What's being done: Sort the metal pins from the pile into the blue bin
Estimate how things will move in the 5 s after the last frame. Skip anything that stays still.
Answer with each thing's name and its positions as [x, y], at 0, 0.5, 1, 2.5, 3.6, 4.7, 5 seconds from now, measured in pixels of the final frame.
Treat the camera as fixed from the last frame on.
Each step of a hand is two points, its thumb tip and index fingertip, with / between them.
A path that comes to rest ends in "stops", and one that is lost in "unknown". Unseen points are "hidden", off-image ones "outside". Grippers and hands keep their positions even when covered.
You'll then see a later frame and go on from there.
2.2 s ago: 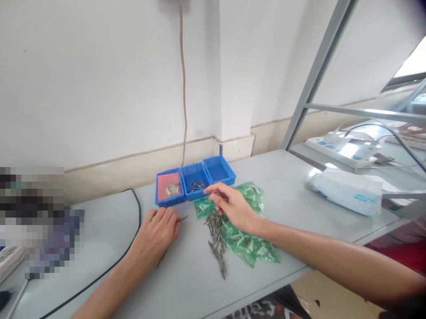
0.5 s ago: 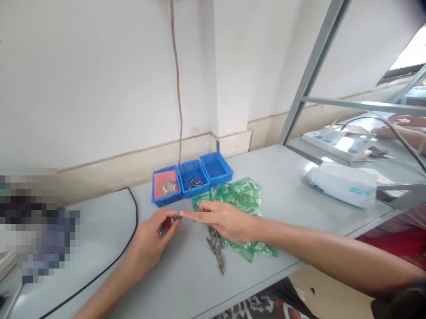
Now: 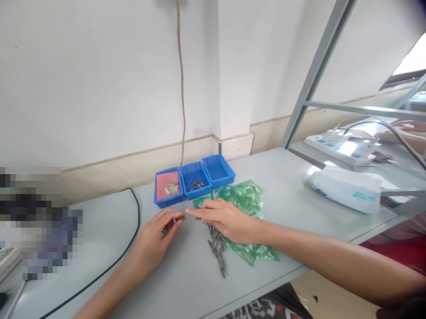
metal pin: [184, 214] [194, 206] [206, 197] [204, 194] [211, 185] [207, 189] [208, 184]
metal pin: hidden [181, 218] [183, 221] [182, 221] [173, 208] [168, 205] [170, 208]
left hand: [180, 221]/[184, 221] [180, 220]/[181, 221] [180, 222]/[181, 223] [175, 221]/[180, 221] [171, 210]/[171, 218] [167, 211]/[167, 209] [171, 211]/[171, 212]
right hand: [206, 215]/[187, 212] [205, 200]/[199, 196] [206, 199]/[208, 205] [207, 197]/[208, 198] [213, 186]/[213, 195] [209, 189]/[211, 198] [212, 187]/[209, 190]

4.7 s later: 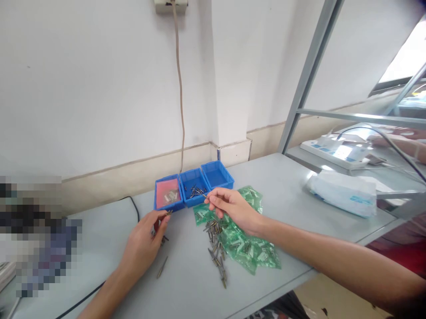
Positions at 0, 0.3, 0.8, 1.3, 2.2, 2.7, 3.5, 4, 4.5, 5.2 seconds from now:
metal pin: [168, 213] [170, 216] [176, 220] [179, 221] [184, 221] [191, 231] [203, 216] [205, 211] [206, 200] [208, 201]
left hand: [167, 219]/[167, 216] [171, 219]/[172, 220] [176, 222]/[177, 225] [180, 223]/[180, 226] [180, 226]/[182, 227] [187, 235]/[191, 238] [182, 229]/[184, 230] stops
right hand: [208, 196]/[211, 205] [211, 194]/[208, 197] [207, 199]/[207, 200] [208, 197]/[208, 204] [209, 201]/[198, 194] [201, 239]/[189, 241] [202, 216]/[209, 214] [203, 211]/[211, 211] [206, 196]/[209, 201] [207, 195]/[213, 200]

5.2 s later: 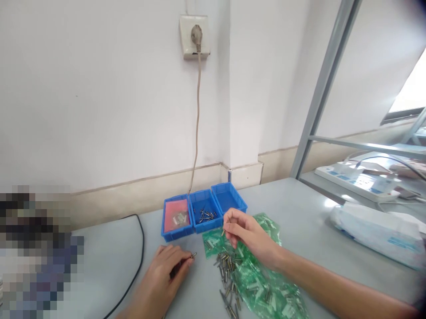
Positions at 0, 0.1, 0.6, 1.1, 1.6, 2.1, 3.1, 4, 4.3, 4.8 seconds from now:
metal pin: [222, 229] [222, 229] [220, 234] [219, 234] [217, 231] [216, 229] [223, 220] [220, 228] [222, 221] hidden
right hand: [221, 223]/[227, 229] [221, 224]/[227, 230] [219, 240]/[229, 235] [219, 237]/[223, 235] [221, 229]/[217, 236] [222, 229]/[215, 231] [225, 223]/[224, 226] [222, 226]/[220, 230] [224, 223]/[222, 225] [226, 223]/[219, 230]

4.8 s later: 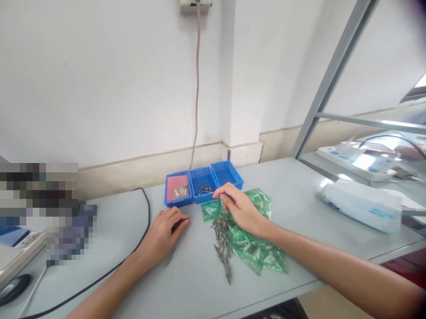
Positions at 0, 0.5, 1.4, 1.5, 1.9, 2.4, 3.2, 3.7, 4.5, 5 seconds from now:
metal pin: [190, 219] [196, 220] [208, 214] [213, 206] [219, 199] [215, 202] [216, 197] [213, 200] [215, 197] [213, 205]
left hand: [187, 220]/[188, 223] [190, 224]/[189, 227] [199, 243]/[195, 223] [198, 248]/[193, 223] [195, 237]/[191, 226] [194, 225]/[192, 227] [188, 226]/[182, 224] [186, 224]/[184, 223] [184, 223]/[181, 216] [185, 222]/[180, 223]
right hand: [222, 194]/[215, 199] [210, 219]/[200, 220] [214, 216]/[206, 218] [219, 207]/[212, 211] [222, 196]/[218, 199] [215, 197]/[219, 203] [217, 193]/[215, 201] [214, 201]/[213, 202] [216, 196]/[215, 200] [213, 206]/[214, 206]

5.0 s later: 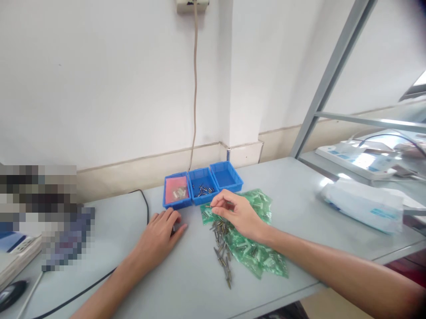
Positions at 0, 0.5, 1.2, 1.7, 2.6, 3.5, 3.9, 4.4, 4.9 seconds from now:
metal pin: [212, 207] [213, 199] [213, 206] [213, 205] [214, 203] [215, 208] [216, 198] [213, 206] [220, 193]
left hand: [185, 225]/[180, 226] [187, 226]/[186, 229] stops
right hand: [212, 208]/[214, 208] [215, 200]/[214, 205] [215, 205]/[214, 209] [214, 204]/[214, 212] [215, 202]/[217, 211] [214, 212]/[219, 210] [218, 202]/[218, 208] [214, 207]/[218, 207] [222, 193]/[221, 200]

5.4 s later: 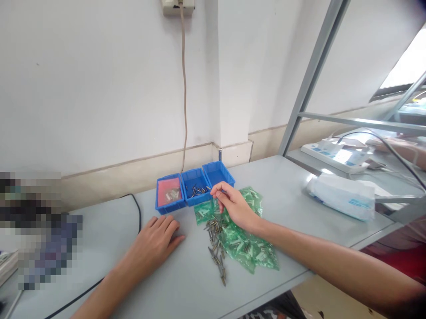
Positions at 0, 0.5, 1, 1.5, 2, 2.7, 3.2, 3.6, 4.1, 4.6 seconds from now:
metal pin: hidden hidden hidden [185, 226] [189, 226] [190, 223] [202, 215] [204, 213] [210, 199] [208, 200]
left hand: [182, 234]/[176, 234] [186, 231]/[184, 228] [177, 234]/[177, 232] [182, 228]/[185, 226] [183, 229]/[185, 229] [182, 225]/[183, 226] [181, 230]/[173, 227] [178, 229]/[166, 227] [178, 227]/[168, 232] [178, 227]/[172, 230]
right hand: [214, 191]/[213, 196] [211, 198]/[204, 191] [207, 213]/[203, 219] [204, 231]/[196, 232] [202, 233]/[191, 232] [203, 231]/[193, 232] [205, 216]/[202, 218] [209, 209]/[205, 215] [212, 196]/[206, 200] [207, 202]/[209, 201]

